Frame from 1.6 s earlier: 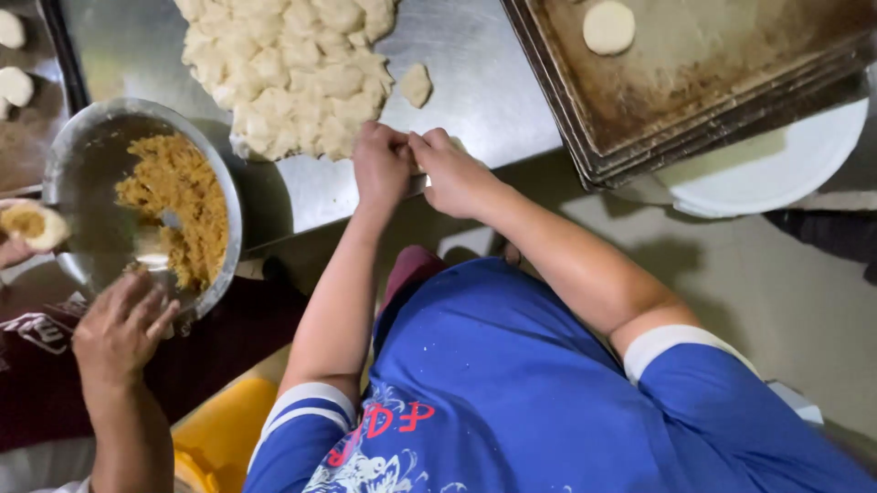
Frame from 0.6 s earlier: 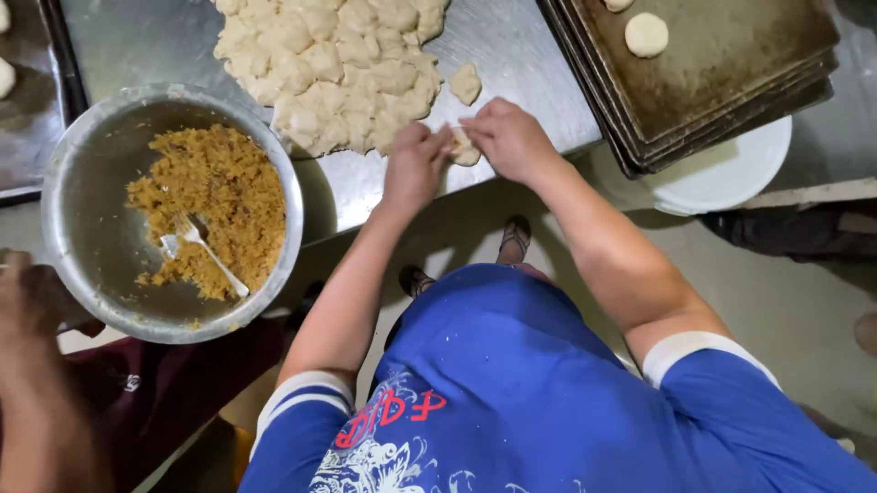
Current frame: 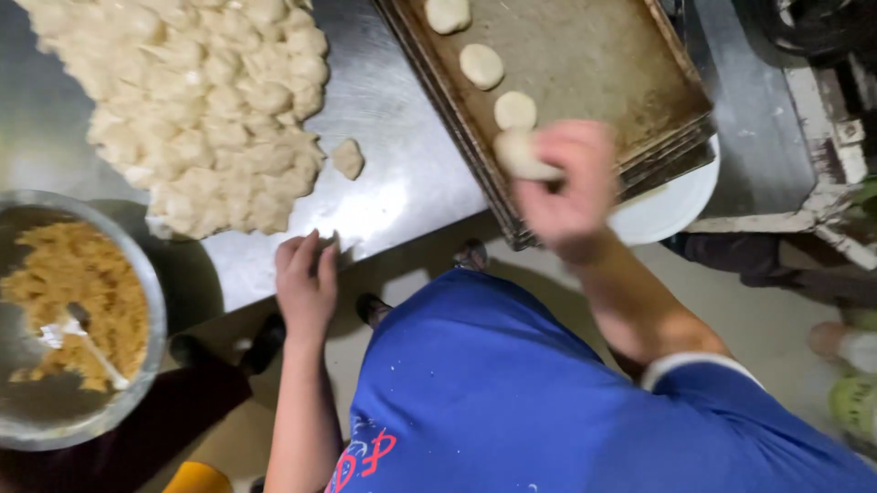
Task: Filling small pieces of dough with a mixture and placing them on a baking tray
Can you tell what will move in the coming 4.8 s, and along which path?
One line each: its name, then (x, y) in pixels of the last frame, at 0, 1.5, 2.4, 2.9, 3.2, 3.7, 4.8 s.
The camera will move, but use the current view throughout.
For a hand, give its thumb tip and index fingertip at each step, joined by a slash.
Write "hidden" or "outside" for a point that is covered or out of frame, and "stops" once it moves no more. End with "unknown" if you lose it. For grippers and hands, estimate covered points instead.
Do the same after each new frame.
small pale dough piece: (523, 156) (530, 178) stops
small pale dough piece: hidden hidden (317, 122) (238, 314) (140, 409) (76, 361) (135, 258)
left hand: (332, 251)/(319, 234) (171, 277)/(120, 256) (323, 127)/(314, 103) (242, 310)/(219, 288) (152, 447)/(90, 422) (130, 446)/(118, 436) (98, 266)/(113, 245)
right hand: (500, 165)/(519, 159) (364, 242)/(362, 180) (434, 194)/(417, 146) (273, 309)/(264, 306) (213, 360)/(211, 350) (139, 376)/(118, 340) (158, 247)/(154, 225)

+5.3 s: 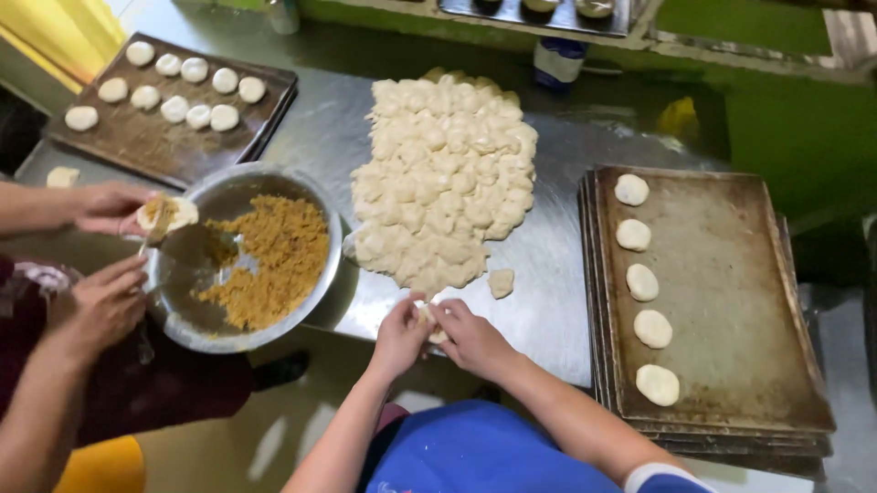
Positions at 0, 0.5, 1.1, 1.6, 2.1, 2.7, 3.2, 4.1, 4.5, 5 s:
small pale dough piece: (432, 323) (459, 333) (457, 328) (427, 343) (801, 186) (668, 203) stops
small pale dough piece: hidden hidden hidden hidden hidden hidden (474, 67) (288, 327) (265, 291) (296, 237)
left hand: (432, 327)/(424, 304) (447, 327)/(437, 322) (432, 341)/(434, 322) (428, 338)/(415, 332) (469, 309)/(466, 291) (477, 164)/(477, 155) (470, 68)/(469, 62) (264, 355)/(253, 331) (208, 359)/(209, 345) (259, 320)/(250, 294)
right hand: (438, 343)/(427, 308) (459, 330)/(468, 325) (443, 326)/(458, 306) (433, 337)/(444, 326) (771, 186)/(778, 183) (640, 312)/(632, 310) (659, 297)/(649, 300) (279, 309)/(282, 303) (273, 311)/(273, 292) (297, 238)/(303, 229)

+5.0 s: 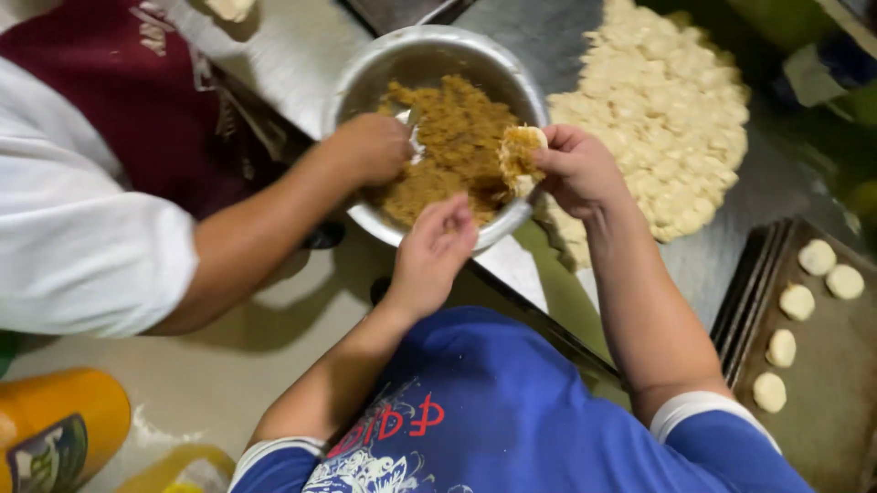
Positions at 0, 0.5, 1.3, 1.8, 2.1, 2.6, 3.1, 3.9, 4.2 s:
small pale dough piece: (521, 155) (567, 233) (496, 150) (496, 146) (499, 170) (547, 235) (560, 306) (556, 302) (563, 306)
left hand: (473, 237)/(465, 202) (595, 248)/(596, 232) (453, 172)/(441, 158) (487, 146)/(497, 132) (503, 174)/(514, 155) (563, 250)/(572, 244) (582, 321)/(586, 312) (574, 313)/(573, 307) (575, 339)/(589, 315)
right hand: (525, 158)/(530, 149) (593, 238)/(597, 229) (528, 142)/(526, 142) (512, 146)/(518, 135) (528, 165)/(530, 155) (578, 275)/(587, 244) (588, 330)/(590, 307) (585, 319)/(582, 312) (585, 330)/(593, 309)

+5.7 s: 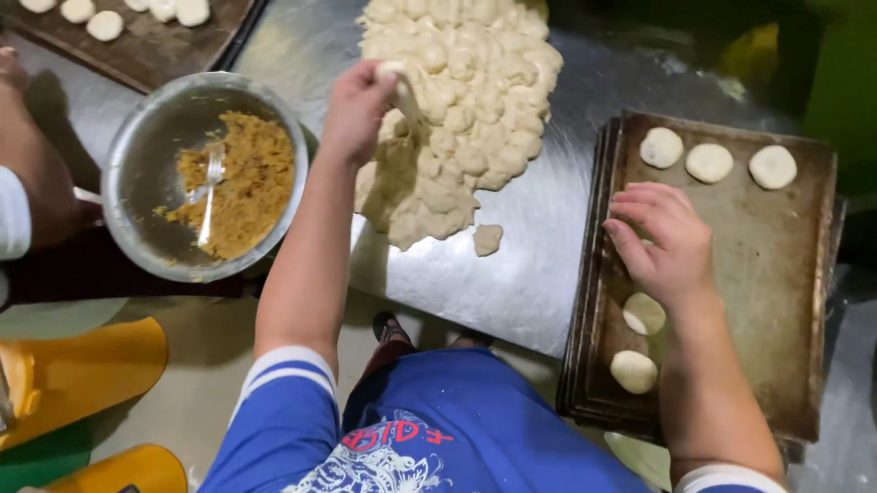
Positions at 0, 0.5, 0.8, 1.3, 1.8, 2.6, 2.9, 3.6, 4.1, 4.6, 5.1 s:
small pale dough piece: (396, 82) (353, 53) (320, 69) (336, 110) (357, 195) (292, 210) (245, 230) (188, 210) (161, 181) (332, 231) (417, 298)
left hand: (397, 83)/(399, 82) (359, 56)/(364, 52) (348, 67)/(352, 64) (364, 133)/(348, 88) (372, 202)/(374, 178) (281, 183)/(301, 198) (222, 213)/(246, 222) (113, 305)/(127, 301) (99, 266)/(88, 243) (326, 236)/(330, 216) (417, 310)/(422, 273)
right hand: (609, 216)/(612, 210) (457, 144)/(451, 132) (411, 112)/(412, 123) (378, 124)/(388, 94) (382, 208)/(376, 175) (311, 194)/(308, 212) (272, 231)/(287, 238) (226, 238)/(222, 219) (193, 187)/(198, 174) (356, 226)/(356, 211) (425, 293)/(424, 284)

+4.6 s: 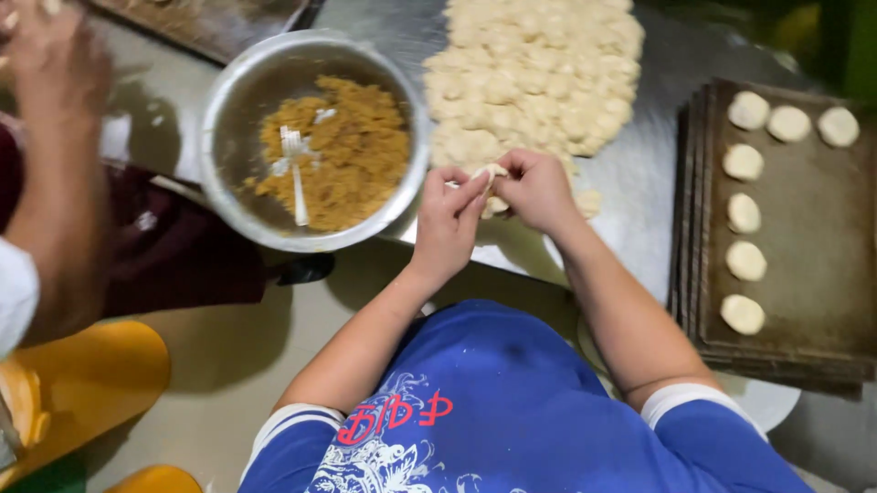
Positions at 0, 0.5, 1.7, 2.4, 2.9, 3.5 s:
small pale dough piece: (492, 188) (547, 258) (547, 243) (819, 168) (831, 173) (831, 173)
left hand: (479, 194)/(483, 174) (538, 272)/(539, 235) (534, 255)/(543, 244) (556, 240)/(559, 221) (503, 147)/(513, 112) unknown
right hand: (488, 188)/(487, 173) (544, 255)/(539, 247) (540, 246)/(549, 240) (781, 196)/(806, 171) (808, 187)/(835, 151) (784, 221)/(786, 167)

